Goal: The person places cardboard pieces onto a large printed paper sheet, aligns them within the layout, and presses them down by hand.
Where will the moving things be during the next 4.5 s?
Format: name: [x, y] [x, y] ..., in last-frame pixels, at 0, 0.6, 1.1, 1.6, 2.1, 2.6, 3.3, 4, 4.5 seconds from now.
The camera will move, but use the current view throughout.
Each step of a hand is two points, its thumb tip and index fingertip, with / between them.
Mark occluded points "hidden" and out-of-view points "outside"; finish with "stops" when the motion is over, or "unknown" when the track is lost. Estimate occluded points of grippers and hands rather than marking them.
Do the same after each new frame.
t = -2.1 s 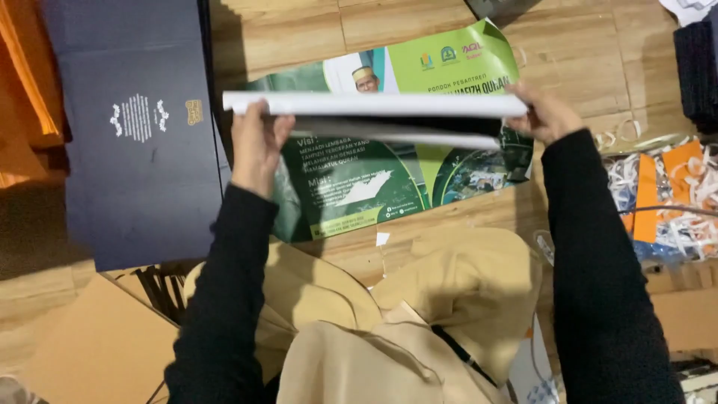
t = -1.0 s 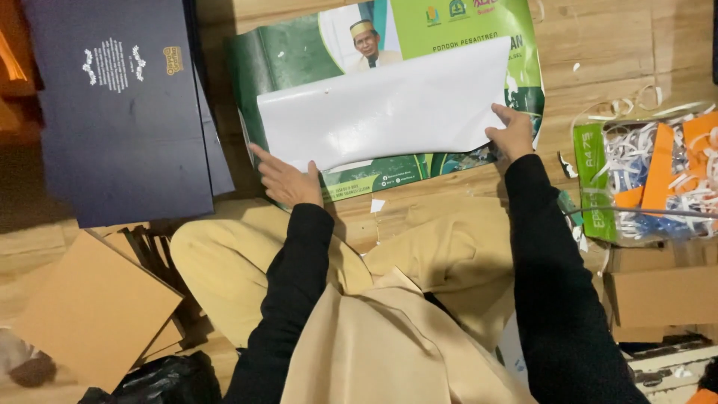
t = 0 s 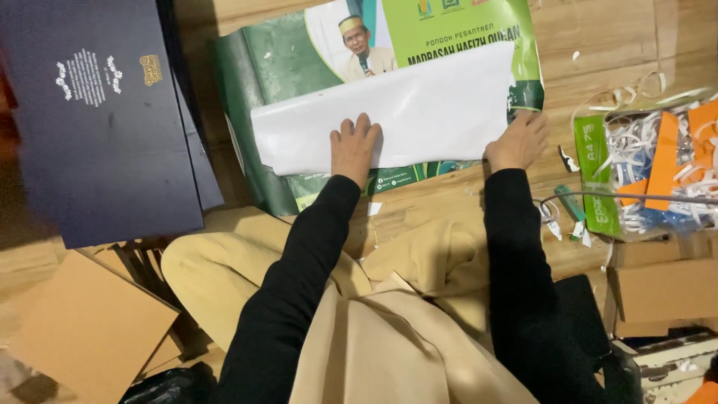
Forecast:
large white paper sheet: [384, 117] [400, 121] [386, 115] [394, 120] [395, 119] [399, 111] [399, 110] [402, 102] [405, 103]
left hand: [361, 146]/[373, 133] [373, 143]/[379, 147] [374, 139]/[381, 135] [379, 172]/[363, 96] [344, 118]/[348, 89] [344, 130]/[358, 69] [314, 74]/[302, 63] [384, 147]/[396, 120] [379, 137]/[392, 112]
right hand: [501, 144]/[523, 117] [359, 72]/[403, 85] [353, 97]/[362, 81] [354, 90]/[357, 62] [475, 70]/[485, 56] [428, 130]/[440, 77] [425, 133]/[432, 65] [432, 121]/[444, 60] [504, 139]/[525, 133]

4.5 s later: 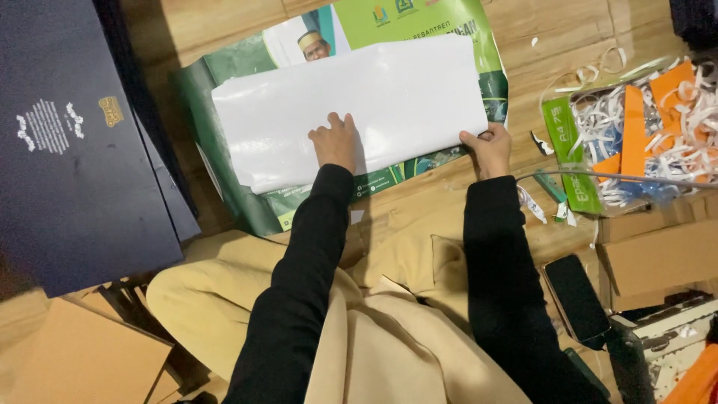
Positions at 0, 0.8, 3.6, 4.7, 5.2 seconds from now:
large white paper sheet: [352, 112] [353, 100] [347, 191] stops
narrow brown cardboard piece: [662, 257] [662, 257] hidden [323, 168] [322, 150]
left hand: [336, 147]/[345, 121] [324, 165]/[308, 158] [306, 253]/[305, 234] [297, 206]/[296, 199] [283, 208]/[273, 185]
right hand: [458, 133]/[478, 124] [454, 136]/[450, 117] unknown

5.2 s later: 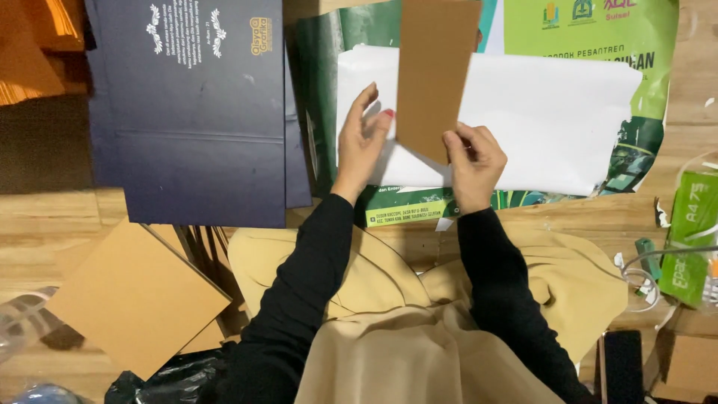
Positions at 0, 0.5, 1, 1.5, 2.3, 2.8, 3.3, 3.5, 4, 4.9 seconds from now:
narrow brown cardboard piece: [435, 74] [416, 107] [386, 106] stops
left hand: [388, 118]/[380, 91] [396, 123]/[395, 112] [353, 131]/[347, 107] [346, 135]/[348, 105] [351, 142]/[350, 102] stops
right hand: [444, 134]/[447, 126] [440, 121]/[444, 114] [416, 117]/[423, 102] [412, 116]/[421, 102] [411, 117]/[420, 106] [413, 118]/[425, 100] [413, 118]/[424, 97] stops

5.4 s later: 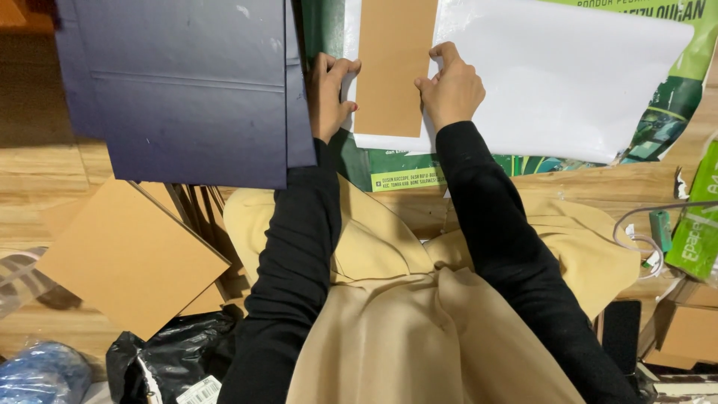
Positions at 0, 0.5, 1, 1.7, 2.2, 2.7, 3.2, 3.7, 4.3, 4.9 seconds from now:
narrow brown cardboard piece: [395, 65] [395, 64] [395, 64] [392, 63] [385, 54] [411, 81] stops
wide brown cardboard piece: [132, 258] [132, 258] [132, 258] [132, 258] [132, 258] [132, 258] [119, 244] [114, 281] [435, 151] [517, 90]
left hand: [356, 107]/[355, 66] [355, 105]/[355, 64] [357, 104]/[355, 64] [348, 98]/[358, 70] [349, 105]/[364, 87] [176, 259]/[57, 270] [176, 264]/[151, 254] [180, 294]/[154, 284] [314, 163]/[312, 146] [435, 87]/[431, 61]
right hand: [421, 81]/[435, 58] [423, 82]/[435, 57] [422, 81]/[434, 58] [422, 81]/[431, 60] [431, 75]/[436, 46] [568, 133]/[577, 115] [533, 152]/[538, 138] [524, 161]/[530, 143] [543, 153]/[513, 129] [588, 99]/[583, 89]

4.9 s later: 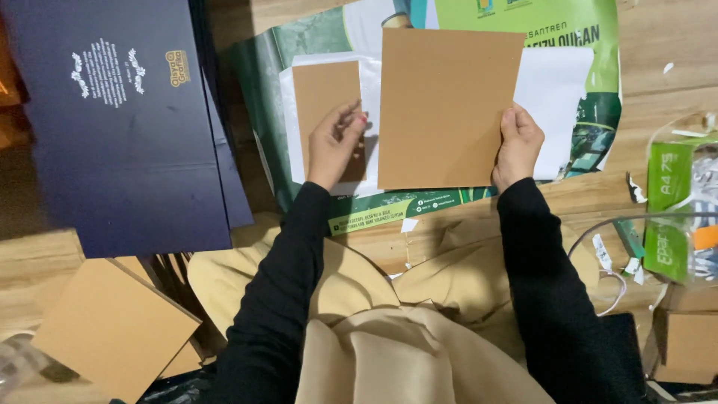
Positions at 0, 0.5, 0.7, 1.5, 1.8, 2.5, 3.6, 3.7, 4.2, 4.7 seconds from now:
wide brown cardboard piece: [447, 110] [447, 121] [476, 94] [434, 114] stops
left hand: [362, 118]/[357, 98] [396, 84]/[395, 69] [372, 95]/[358, 55] [371, 158]/[368, 99] [371, 158]/[368, 99] [371, 160]/[370, 101] [373, 159]/[370, 101] [373, 159]/[370, 102] [375, 169]/[355, 92] [367, 179]/[354, 99]
right hand: [508, 108]/[503, 100] [500, 115]/[522, 84] [521, 103]/[552, 76] [479, 121]/[503, 91] [476, 122]/[504, 92] [476, 124]/[503, 96] [473, 123]/[503, 94] stops

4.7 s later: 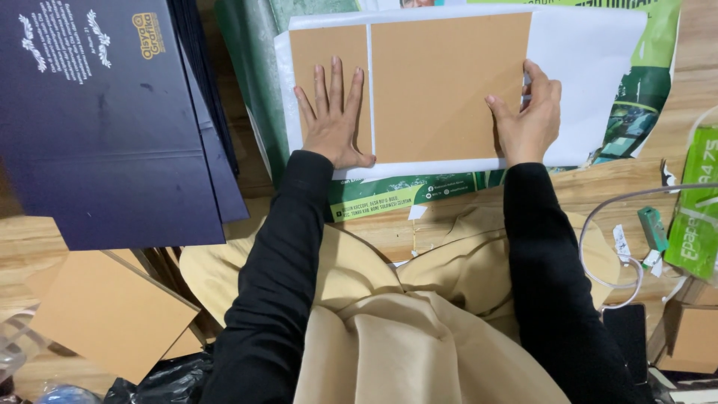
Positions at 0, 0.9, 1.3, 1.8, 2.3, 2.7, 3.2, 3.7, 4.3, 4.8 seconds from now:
left hand: [371, 162]/[358, 72] [380, 163]/[357, 76] [380, 163]/[358, 76] [361, 171]/[342, 79] [348, 173]/[327, 90] [356, 164]/[323, 86] [313, 156]/[299, 135] [308, 158]/[301, 134] [312, 160]/[303, 134] [316, 160]/[303, 137]
right hand: [489, 99]/[528, 64] [487, 99]/[525, 64] [487, 98]/[525, 64] [489, 98]/[527, 64] [492, 98]/[528, 64] [462, 113]/[503, 75] [383, 117]/[375, 113] [381, 116]/[372, 114] [381, 116]/[368, 112] [373, 126]/[368, 110]

